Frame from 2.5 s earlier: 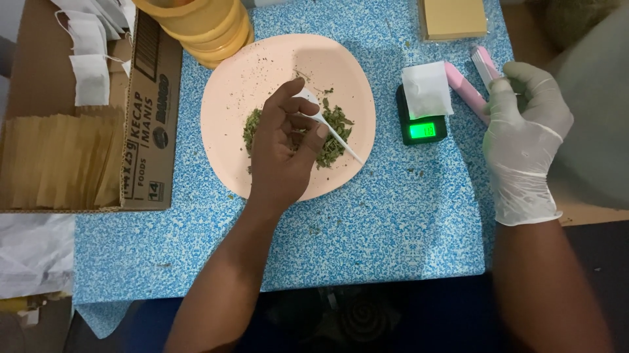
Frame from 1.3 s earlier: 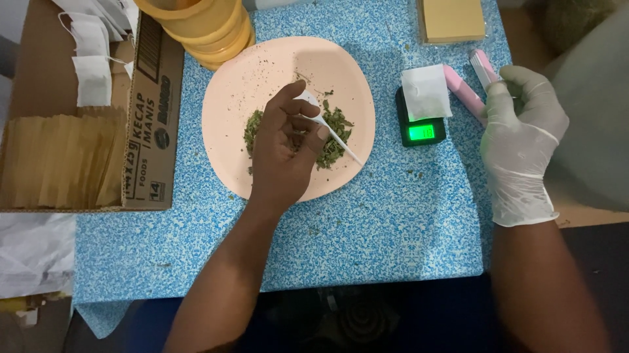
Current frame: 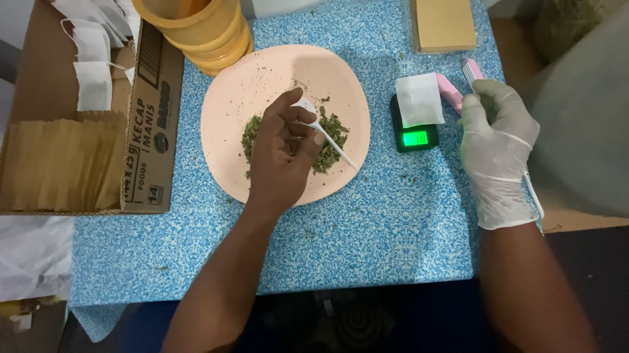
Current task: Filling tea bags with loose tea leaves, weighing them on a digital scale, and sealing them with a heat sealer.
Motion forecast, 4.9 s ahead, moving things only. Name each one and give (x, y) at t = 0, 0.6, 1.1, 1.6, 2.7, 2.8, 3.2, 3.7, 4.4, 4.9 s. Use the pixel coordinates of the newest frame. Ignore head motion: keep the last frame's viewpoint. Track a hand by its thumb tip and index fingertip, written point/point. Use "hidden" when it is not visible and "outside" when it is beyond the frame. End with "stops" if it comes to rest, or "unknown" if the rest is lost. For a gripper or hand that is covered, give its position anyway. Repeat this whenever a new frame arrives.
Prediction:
white tea bag with string: (419, 100) (419, 100) (419, 101) (389, 99) (228, 136) (228, 137) (220, 142) (219, 142) (225, 146) (231, 149)
white plastic spoon: (326, 134) (326, 134) (326, 134) (326, 134) (313, 126) (314, 125) (317, 116) (321, 172) (311, 163) (311, 157)
left hand: (319, 136)/(300, 94) (318, 134)/(301, 95) (318, 135)/(300, 95) (314, 133)/(303, 99) (209, 140)/(213, 135) (209, 139)/(213, 134) (206, 141)/(207, 150) (201, 142)/(211, 137) (207, 145)/(212, 150) (214, 147)/(221, 152)
right hand: (471, 98)/(472, 84) (447, 103)/(451, 90) (445, 105)/(445, 90) (416, 109)/(414, 91) (329, 143)/(336, 136) (334, 144)/(337, 134) (347, 129)/(341, 120) (354, 163)/(348, 163) (351, 163)/(336, 156) (343, 157)/(335, 150)

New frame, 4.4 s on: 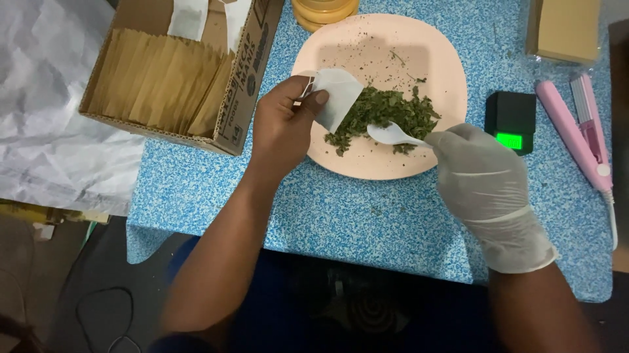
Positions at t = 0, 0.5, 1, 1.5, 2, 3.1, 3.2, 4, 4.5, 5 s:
white tea bag with string: (336, 98) (339, 103) (352, 118) (366, 128) (372, 133) (354, 107) (356, 107) (396, 121) stops
white plastic spoon: (404, 138) (406, 133) (429, 112) (426, 115) (421, 115) (384, 130) (385, 131) hidden hidden hidden
left hand: (321, 93)/(322, 100) (325, 97)/(329, 104) (339, 110)/(327, 125) (352, 122)/(337, 138) (359, 127)/(346, 141) (339, 104)/(343, 103) (340, 106)/(343, 100) (361, 109)/(359, 101) (370, 116)/(372, 115) (376, 122)/(377, 137)
right hand: (449, 147)/(429, 137) (443, 140)/(431, 131) (469, 127)/(462, 115) (469, 130)/(462, 116) (468, 131)/(459, 114) (409, 137)/(407, 130) (403, 136)/(404, 129) (401, 135)/(407, 119) (396, 140)/(399, 122) (393, 140)/(396, 124)

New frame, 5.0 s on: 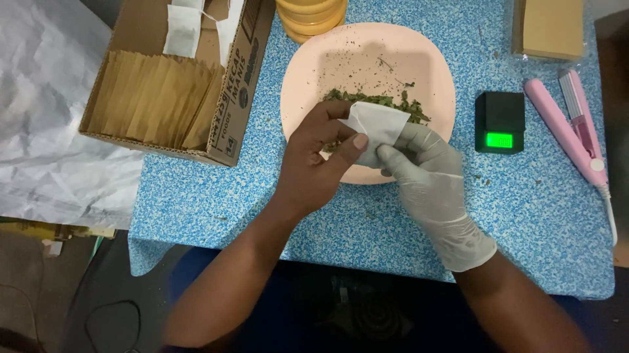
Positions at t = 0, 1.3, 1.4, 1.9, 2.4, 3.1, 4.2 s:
white tea bag with string: (377, 132) (375, 136) (374, 135) (375, 136) (374, 136) (372, 138) (360, 141)
left hand: (359, 133)/(362, 147) (338, 118)/(340, 109) (345, 121)/(339, 104) (336, 119)/(341, 109) (339, 122)/(343, 116) (358, 131)/(355, 135) (359, 142)/(352, 105)

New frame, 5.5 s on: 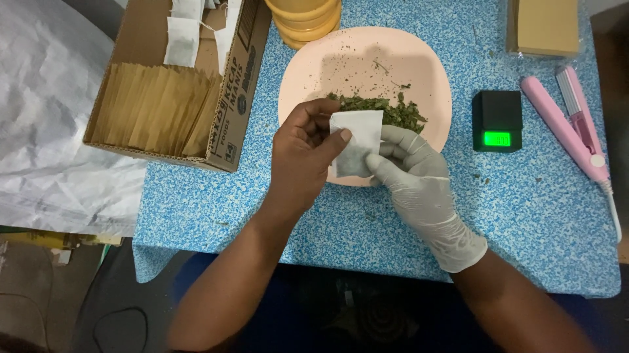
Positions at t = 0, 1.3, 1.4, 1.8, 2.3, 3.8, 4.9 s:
white tea bag with string: (356, 143) (540, 74) (542, 80) (525, 91) (518, 98) stops
right hand: (368, 154)/(373, 130) (541, 99)/(559, 70) (543, 102)/(562, 74) (528, 110)/(545, 86) (529, 107)/(543, 93) (591, 74)/(586, 85) (545, 90)/(556, 93)

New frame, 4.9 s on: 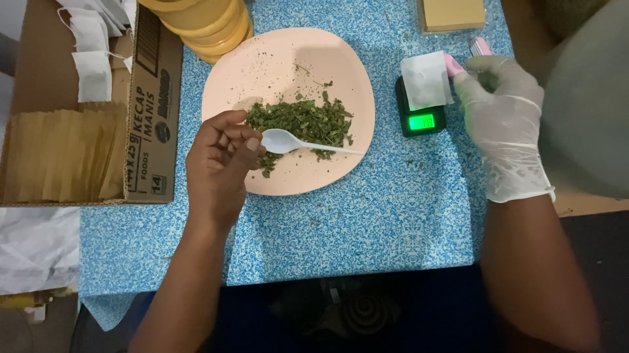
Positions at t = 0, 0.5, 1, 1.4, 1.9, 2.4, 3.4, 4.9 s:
white tea bag with string: (426, 80) (428, 78) (341, 89) (242, 131) (189, 130) (200, 130) (203, 132) (238, 141)
white plastic spoon: (301, 145) (301, 145) (301, 145) (301, 145) (292, 138) (309, 83) (317, 88) (251, 91)
left hand: (254, 140)/(244, 117) (251, 139)/(243, 116) (263, 145)/(257, 115) (241, 140)/(233, 112) (179, 127)/(180, 127) (191, 130)/(182, 136) (193, 130)/(185, 142) (229, 135)/(218, 159)
right hand: (451, 65)/(463, 66) (450, 85)/(452, 67) (380, 97)/(381, 77) (297, 142)/(296, 114) (305, 136)/(311, 135) (327, 78)/(323, 77) (336, 81)/(330, 79) (277, 87)/(274, 77)

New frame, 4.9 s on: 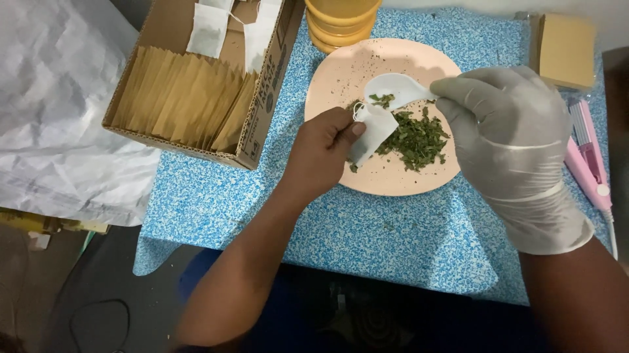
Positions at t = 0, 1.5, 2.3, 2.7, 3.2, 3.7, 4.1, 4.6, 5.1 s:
white tea bag with string: (371, 132) (370, 125) (384, 136) stops
white plastic spoon: (413, 91) (425, 106) (445, 114) stops
left hand: (358, 124)/(341, 143) (361, 123)/(338, 139) (383, 137)/(382, 120) (384, 138)/(383, 128) stops
right hand: (439, 95)/(439, 85) (440, 105)/(438, 99) (568, 147)/(547, 126) (563, 155)/(543, 125) (562, 153)/(544, 125) (560, 149)/(544, 125) (559, 152)/(543, 124) (587, 161)/(565, 138) (569, 165)/(552, 140)

